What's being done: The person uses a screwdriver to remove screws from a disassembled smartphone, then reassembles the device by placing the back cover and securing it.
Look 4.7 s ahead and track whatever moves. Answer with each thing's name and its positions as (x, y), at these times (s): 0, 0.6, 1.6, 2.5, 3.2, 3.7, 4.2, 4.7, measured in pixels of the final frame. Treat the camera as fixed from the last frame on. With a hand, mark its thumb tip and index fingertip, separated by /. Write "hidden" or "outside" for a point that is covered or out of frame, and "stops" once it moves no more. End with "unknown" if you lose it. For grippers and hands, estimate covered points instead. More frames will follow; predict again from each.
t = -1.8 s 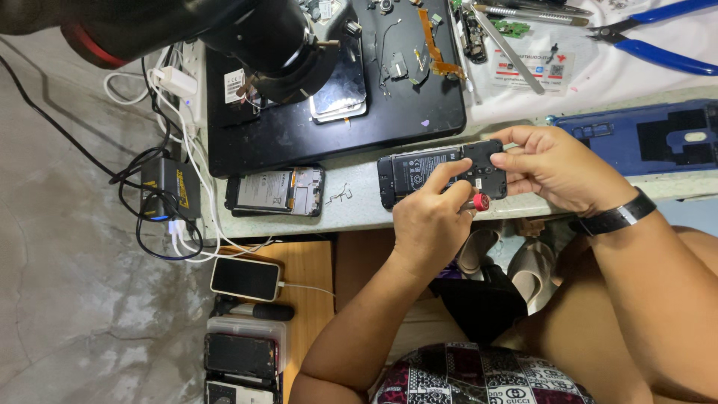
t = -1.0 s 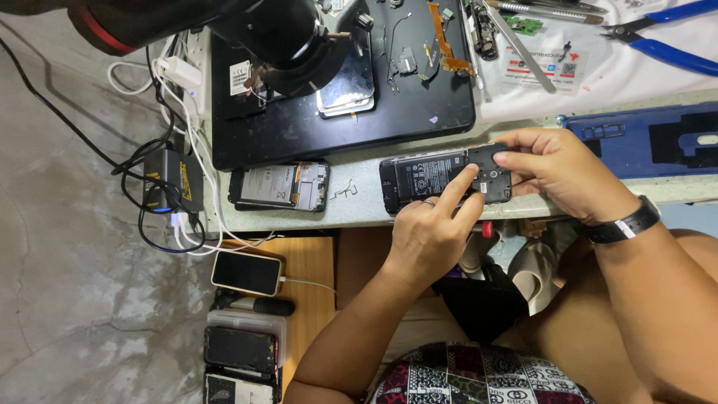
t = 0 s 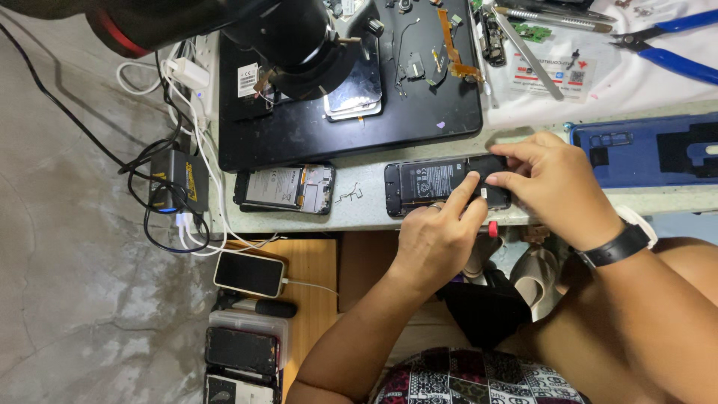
red-capped precision screwdriver: (489, 229) (488, 228) (475, 228) stops
left hand: (468, 220)/(476, 206) (468, 220)/(481, 201) (484, 211)/(469, 202) (482, 225)/(487, 200) (480, 226)/(484, 198) (487, 222)/(484, 198) (478, 225)/(482, 198) (485, 220)/(481, 204)
right hand: (491, 181)/(496, 149) (504, 197)/(489, 172) (503, 203)/(493, 174) outside outside outside outside (644, 42)/(631, 53)

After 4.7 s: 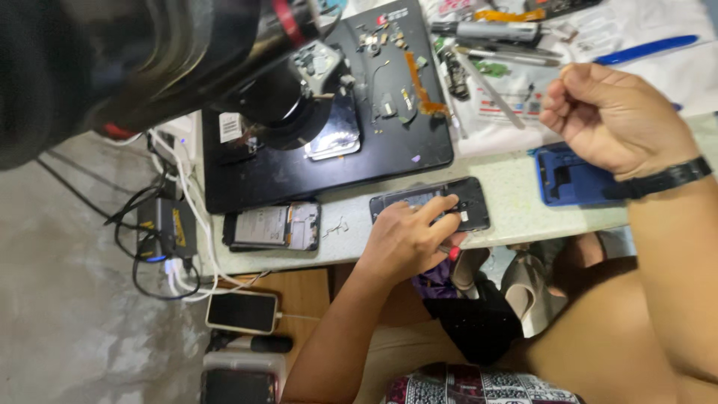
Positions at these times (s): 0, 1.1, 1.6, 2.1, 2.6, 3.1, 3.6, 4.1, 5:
left hand: (456, 240)/(450, 225) (451, 238)/(445, 226) (453, 237)/(448, 224) (449, 238)/(445, 226) (446, 242)/(446, 226) (449, 239)/(445, 226) (444, 243)/(446, 226) stops
right hand: (575, 72)/(566, 82) (506, 113)/(510, 115) (527, 83)/(530, 86) (527, 74)/(528, 76) (522, 77)/(530, 75) (524, 75)/(536, 67) (530, 72)/(544, 65) (528, 72)/(547, 56) (484, 203)/(472, 193)

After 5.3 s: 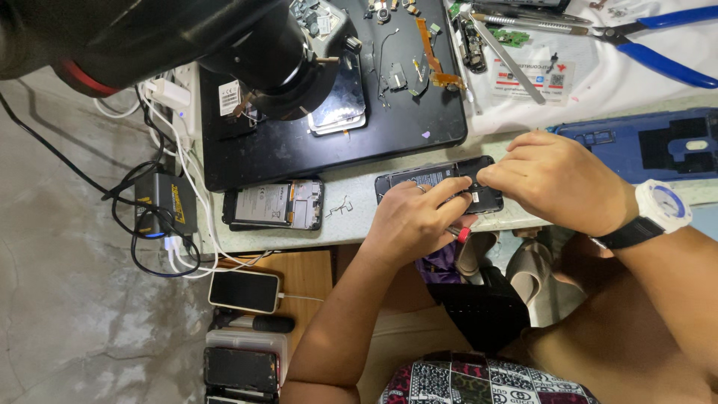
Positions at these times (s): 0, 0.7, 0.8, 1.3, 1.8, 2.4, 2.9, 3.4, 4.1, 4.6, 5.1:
red-capped precision screwdriver: (459, 232) (460, 233) (460, 233) (459, 234) (459, 234) (456, 229) (438, 153) (432, 159) (447, 162) (442, 157) (438, 153)
left hand: (459, 223)/(462, 202) (460, 222)/(462, 203) (459, 222)/(462, 203) (457, 222)/(462, 203) (465, 220)/(461, 204) (473, 228)/(462, 200) (454, 163)/(452, 155) (447, 161)/(431, 143) (461, 163)/(446, 146) (482, 163)/(472, 143) (484, 159)/(480, 132)
right hand: (507, 188)/(485, 175) (506, 186)/(489, 178) (506, 187)/(490, 179) (510, 187)/(491, 176) (505, 174)/(496, 163) (496, 210)/(493, 175) (485, 212)/(484, 180) (485, 213)/(485, 179) (484, 213)/(484, 179) (486, 213)/(485, 182) (487, 212)/(484, 175)

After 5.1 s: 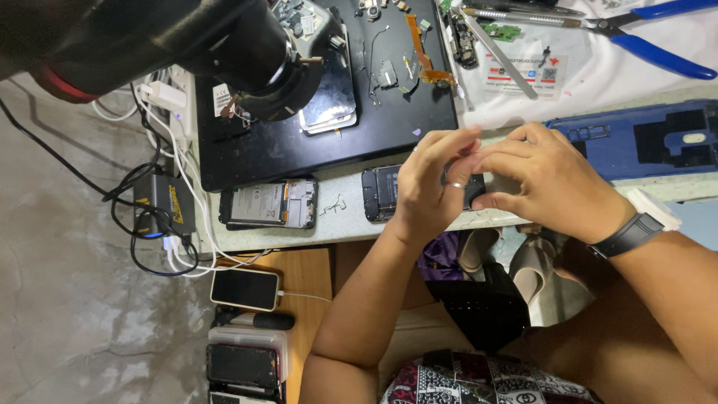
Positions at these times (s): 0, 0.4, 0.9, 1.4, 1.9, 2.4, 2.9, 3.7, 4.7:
red-capped precision screwdriver: (430, 149) (426, 146) (478, 195) (475, 208) (477, 210) (477, 211) (478, 211) (482, 215) (475, 215)
left hand: (478, 155)/(471, 127) (440, 150)/(416, 122) (460, 199)/(468, 185) (473, 216)/(464, 208) (473, 216)/(464, 210) (475, 216)/(465, 210) (474, 219)/(469, 210) (468, 216)/(475, 208) (477, 224)/(466, 215)
right hand: (483, 207)/(480, 170) (481, 205)/(478, 172) (488, 180)/(481, 174) (486, 181)/(479, 163) (498, 177)/(487, 168) (492, 176)/(491, 169) (496, 148)/(502, 138) outside outside

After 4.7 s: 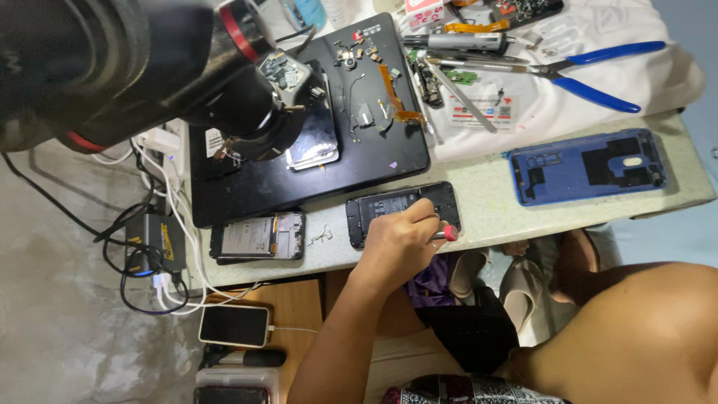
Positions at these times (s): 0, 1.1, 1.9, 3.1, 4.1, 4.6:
red-capped precision screwdriver: (444, 233) (437, 246) (435, 246) (397, 236) (416, 177) (437, 171)
blue phone back cover: (587, 167) (587, 167) (587, 167) (566, 167) (505, 131) (452, 90)
left hand: (447, 241)/(436, 233) (424, 238)/(430, 233) (423, 239)/(428, 229) (412, 243)/(394, 210) (434, 178)/(418, 159) (411, 138)/(406, 141)
right hand: (659, 123)/(675, 108) (531, 165)/(531, 151) (464, 160)/(467, 153) (622, 142)/(633, 132) (593, 82)/(602, 79) (517, 37)/(493, 27)

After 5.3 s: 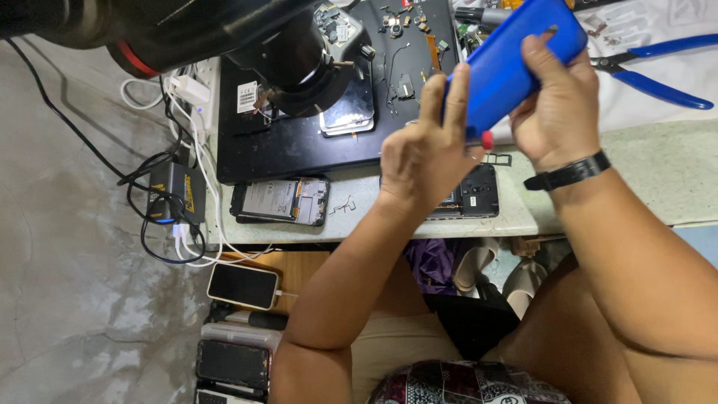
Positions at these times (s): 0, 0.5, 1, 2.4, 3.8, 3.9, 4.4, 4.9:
red-capped precision screwdriver: (481, 140) (464, 154) (440, 146) (392, 202) (399, 196) (399, 193) (377, 199) (402, 233)
black smartphone with exposed black battery: (442, 194) (442, 194) (442, 194) hidden (439, 201) (439, 199) (459, 179) (477, 174)
blue phone back cover: (513, 65) (502, 77) (502, 90) (440, 197) (439, 199) (439, 198) (459, 180) (482, 183)
left hand: (485, 140)/(456, 61) (470, 148)/(446, 77) (472, 152)/(441, 74) (403, 239)/(400, 168) (404, 244)/(408, 172) (406, 240)/(408, 175) (417, 206)/(409, 188) (436, 209)/(428, 188)
right hand: (527, 42)/(542, 23) (606, 15)/(559, 42) (564, 36)/(555, 66) (527, 169)/(522, 159) (481, 229)/(480, 164) (481, 228)/(481, 163) (504, 185)/(496, 169) (529, 174)/(514, 154)

